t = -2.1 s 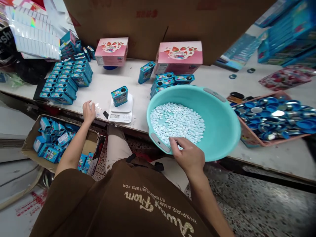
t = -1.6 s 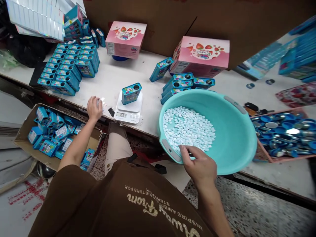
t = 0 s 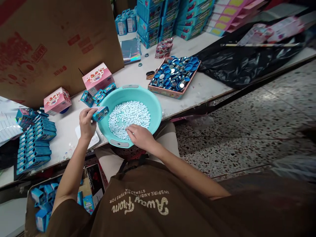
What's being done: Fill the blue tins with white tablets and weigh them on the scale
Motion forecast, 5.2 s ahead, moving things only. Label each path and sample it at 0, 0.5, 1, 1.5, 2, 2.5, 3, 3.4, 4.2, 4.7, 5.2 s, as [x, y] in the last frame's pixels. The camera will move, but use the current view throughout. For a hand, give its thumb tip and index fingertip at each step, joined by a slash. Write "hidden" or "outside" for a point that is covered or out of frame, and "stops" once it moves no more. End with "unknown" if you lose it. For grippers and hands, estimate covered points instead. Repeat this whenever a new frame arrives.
blue tin: [101, 114] [100, 117] [83, 118] [75, 133] [79, 135] [79, 135] [79, 135] [79, 135] [78, 134] [90, 124] [98, 116]
left hand: [94, 119]/[98, 110] [94, 120]/[97, 113] [92, 121]/[85, 117] [81, 134]/[75, 132] [71, 139]/[69, 137] [69, 149]/[73, 148] [69, 149]/[73, 149] [69, 148]/[70, 143] [82, 135]/[76, 135] [86, 129]/[85, 122] [93, 122]/[93, 114]
right hand: [127, 131]/[125, 134] [127, 131]/[126, 135] [128, 132]/[127, 136] [128, 134]/[128, 138] [128, 137]/[129, 138] [129, 139]/[131, 139] [128, 139]/[132, 140] [127, 138]/[130, 139] [126, 137]/[128, 139] [125, 135]/[127, 139] [125, 134]/[127, 136]

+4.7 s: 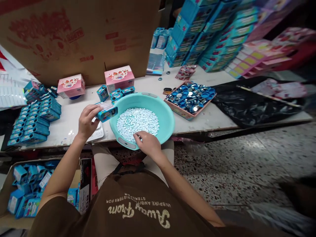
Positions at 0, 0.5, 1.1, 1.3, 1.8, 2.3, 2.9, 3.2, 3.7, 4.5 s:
blue tin: [107, 113] [116, 108] [82, 116] [86, 118] [88, 120] stops
left hand: [101, 117]/[102, 109] [108, 112]/[111, 105] [87, 117]/[79, 116] [89, 120]/[82, 118] [69, 129]/[71, 128] [72, 131]/[74, 130] [72, 131]/[75, 132] stops
right hand: [135, 135]/[134, 139] [135, 133]/[135, 137] [136, 135]/[136, 139] [136, 136]/[136, 140] [136, 138]/[137, 140] [136, 140]/[137, 142] [126, 135]/[127, 133] [124, 133]/[125, 134] [100, 114]/[100, 114] [118, 120]/[117, 118]

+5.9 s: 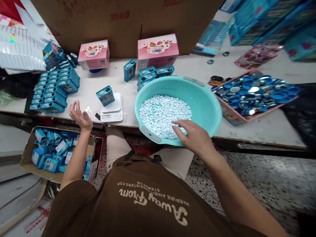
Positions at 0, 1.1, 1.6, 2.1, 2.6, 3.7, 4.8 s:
blue tin: [106, 96] [91, 102] [65, 90] [66, 85] stops
blue tin: [130, 70] [130, 70] [130, 70] [130, 70] [117, 73] [107, 96] [106, 95]
left hand: [84, 112]/[78, 100] [90, 104]/[90, 99] [72, 90]/[66, 88] [114, 74]/[112, 63] [116, 76]/[115, 68] [84, 102]/[88, 104] [108, 105]/[98, 96]
right hand: [174, 127]/[170, 124] [159, 130]/[160, 128] [159, 127]/[159, 126] [159, 122]/[157, 122] [161, 123]/[158, 122] [162, 126]/[160, 127] [160, 125]/[158, 128]

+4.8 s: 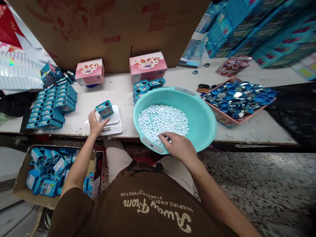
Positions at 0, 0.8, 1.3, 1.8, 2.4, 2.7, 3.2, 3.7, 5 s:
blue tin: [105, 109] [149, 90] [152, 100] [150, 100] [146, 102] [144, 104] [141, 101] [103, 106] [108, 111]
left hand: [107, 119]/[97, 111] [148, 95]/[158, 79] [155, 105]/[161, 93] [152, 106]/[155, 93] [147, 107]/[148, 97] [145, 108]/[146, 99] [144, 107]/[143, 97] [111, 111]/[102, 106] [86, 125]/[88, 130]
right hand: [161, 136]/[159, 139] [163, 131]/[160, 131] [164, 131]/[161, 132] [163, 132]/[161, 134] [162, 133]/[161, 136] [162, 133]/[161, 136] [162, 133]/[161, 135] [162, 135]/[160, 136] [161, 141]/[160, 142]

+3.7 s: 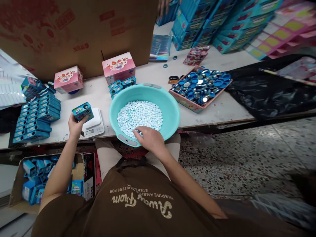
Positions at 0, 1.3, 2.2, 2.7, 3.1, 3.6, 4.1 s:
blue tin: [83, 113] [91, 116] [78, 122] [49, 124] stops
blue tin: [115, 85] [115, 85] [115, 85] [115, 85] [115, 85] [115, 85] [112, 94]
left hand: [88, 117]/[81, 113] [72, 132]/[75, 136] [77, 125]/[75, 119] [54, 125]/[51, 122] [77, 109]/[73, 105] [109, 92]/[109, 90] [114, 96]/[111, 93]

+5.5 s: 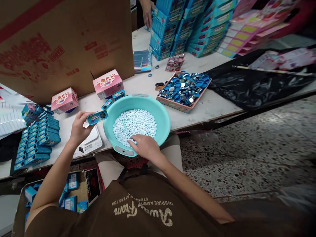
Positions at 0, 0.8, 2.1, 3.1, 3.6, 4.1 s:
blue tin: [97, 118] [82, 131] [89, 131] [84, 128] [105, 118] [103, 120]
left hand: [95, 122]/[94, 114] [83, 133]/[78, 130] [69, 151]/[74, 147] [85, 132]/[79, 129] [104, 124]/[104, 117] [104, 125]/[103, 118]
right hand: [129, 141]/[131, 141] [131, 142]/[132, 141] [133, 146]/[136, 146] [130, 144]/[132, 144] stops

